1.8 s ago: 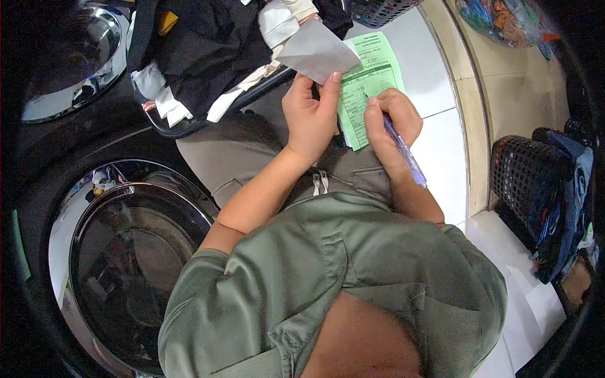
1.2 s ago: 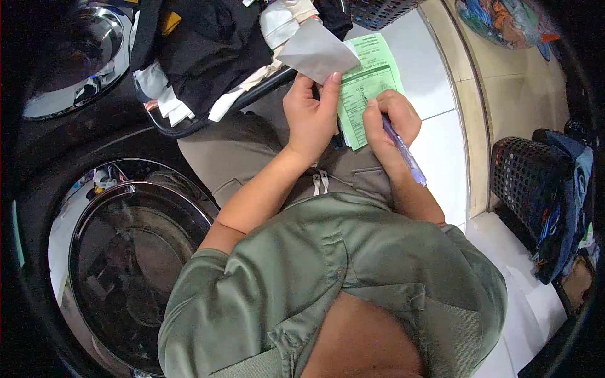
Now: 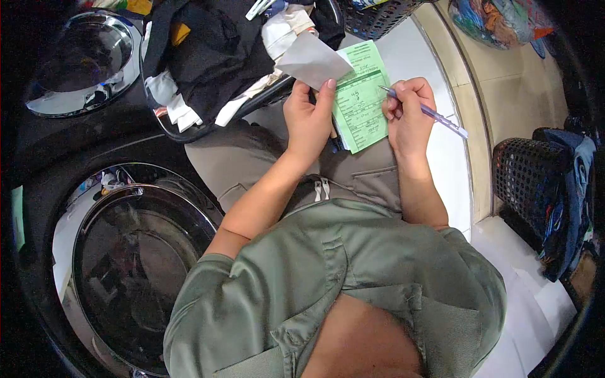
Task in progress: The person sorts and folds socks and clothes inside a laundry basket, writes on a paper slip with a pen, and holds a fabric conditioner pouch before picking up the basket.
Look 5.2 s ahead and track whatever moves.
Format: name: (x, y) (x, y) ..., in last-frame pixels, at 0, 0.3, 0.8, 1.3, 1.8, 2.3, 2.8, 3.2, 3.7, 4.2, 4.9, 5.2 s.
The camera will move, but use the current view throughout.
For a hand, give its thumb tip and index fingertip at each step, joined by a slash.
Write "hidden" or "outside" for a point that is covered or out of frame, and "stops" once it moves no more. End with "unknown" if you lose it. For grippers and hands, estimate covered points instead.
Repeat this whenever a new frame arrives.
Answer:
purple pen: (427, 112) (401, 141) (397, 142) (423, 134) (456, 101) (394, 79) (413, 22) outside outside (295, 1) outside outside
green paper slip with attached white receipt: (360, 95) (363, 93) (361, 93) (361, 95) (372, 103) (374, 101) (354, 55) (200, 16) (234, 33) (172, 22) (178, 15) (180, 15)
small spiral notebook: (337, 137) (340, 139) (338, 139) (338, 135) (336, 109) (338, 108) (217, 100) (138, 169) (205, 66) (172, 60) (173, 50) (174, 48)
white clothespin: (260, 8) (260, 8) (260, 8) (260, 8) (260, 8) (260, 8) (260, 8) (260, 7) (260, 7) (260, 7) outside outside
left hand: (331, 81)/(327, 76) (333, 82)/(329, 77) (333, 82)/(329, 76) (329, 79)/(326, 72) (337, 93)/(340, 89) (331, 93)/(316, 66) (184, 103)/(158, 82) (99, 168)/(113, 137) (164, 44)/(203, 4) (156, 43)/(162, 45) (161, 28)/(169, 32) (164, 29)/(168, 32)
right hand: (399, 84)/(404, 89) (366, 105)/(378, 115) (368, 101)/(375, 112) (392, 97)/(400, 100) (425, 48)/(414, 42) (365, 67)/(369, 50) outside outside outside (257, 3)/(280, 1) outside outside

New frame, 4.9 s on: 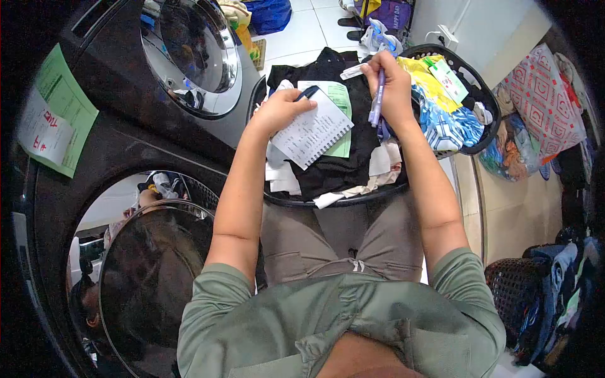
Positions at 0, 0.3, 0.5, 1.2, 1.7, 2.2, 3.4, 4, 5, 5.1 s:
purple pen: (378, 97) (363, 92) (356, 93) (420, 137) (459, 214) (479, 193) hidden hidden hidden hidden
small spiral notebook: (311, 128) (310, 126) (310, 126) (310, 139) (417, 157) (478, 173) (487, 154) stops
white clothespin: (353, 72) (337, 73) (333, 78) (339, 72) stops
left hand: (314, 105)/(310, 108) (313, 105)/(308, 107) (313, 105)/(309, 107) (281, 115)/(292, 110) (367, 144)/(377, 137) (391, 199)/(393, 173) (393, 201)/(394, 174) (405, 237)/(408, 221) (421, 226)/(426, 211) (422, 248)/(423, 238)
right hand: (365, 67)/(377, 69) (346, 66)/(359, 68) (339, 69)/(351, 68) (399, 114)/(382, 116) (440, 185)/(441, 171) (476, 180)/(476, 182) (482, 163)/(473, 164) (424, 211)/(428, 211) (447, 222)/(452, 223) (453, 223)/(458, 226)

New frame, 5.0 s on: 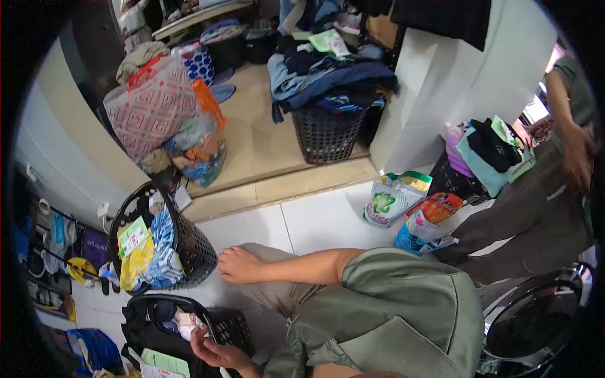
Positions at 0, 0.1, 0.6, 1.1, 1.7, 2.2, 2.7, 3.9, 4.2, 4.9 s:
purple Surf fabric conditioner pouch: hidden hidden (534, 95) (534, 95) (534, 95) (358, 205) (353, 193) (323, 194) (253, 213) (232, 286)
left hand: (203, 341)/(196, 331) (234, 320)/(230, 314) (260, 315)/(265, 315) (259, 317)/(264, 321) (261, 326)/(269, 327) (265, 326)/(272, 327) (264, 330)/(271, 330) (244, 313)/(241, 309) (261, 246)/(243, 215) (238, 287)/(241, 279)
right hand: (224, 279)/(226, 270) (223, 273)/(227, 265) (219, 281)/(223, 273) (225, 275)/(227, 268) (326, 256)/(328, 263) (364, 221)/(377, 220) (363, 186)/(373, 194) (336, 187)/(344, 193) (290, 142)/(286, 145) (218, 221)/(221, 226)

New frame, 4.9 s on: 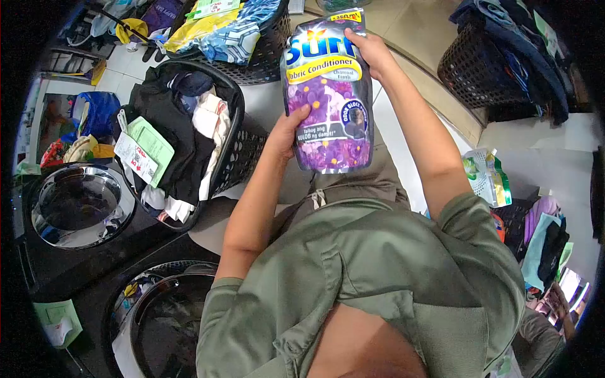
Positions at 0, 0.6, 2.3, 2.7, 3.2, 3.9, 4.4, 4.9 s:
purple Surf fabric conditioner pouch: (327, 93) (329, 90) hidden (487, 101) (473, 130) stops
black laundry basket of dark clothes and socks: (189, 142) (189, 142) (189, 142) (189, 142) (189, 142) (189, 142) (175, 140) (190, 143)

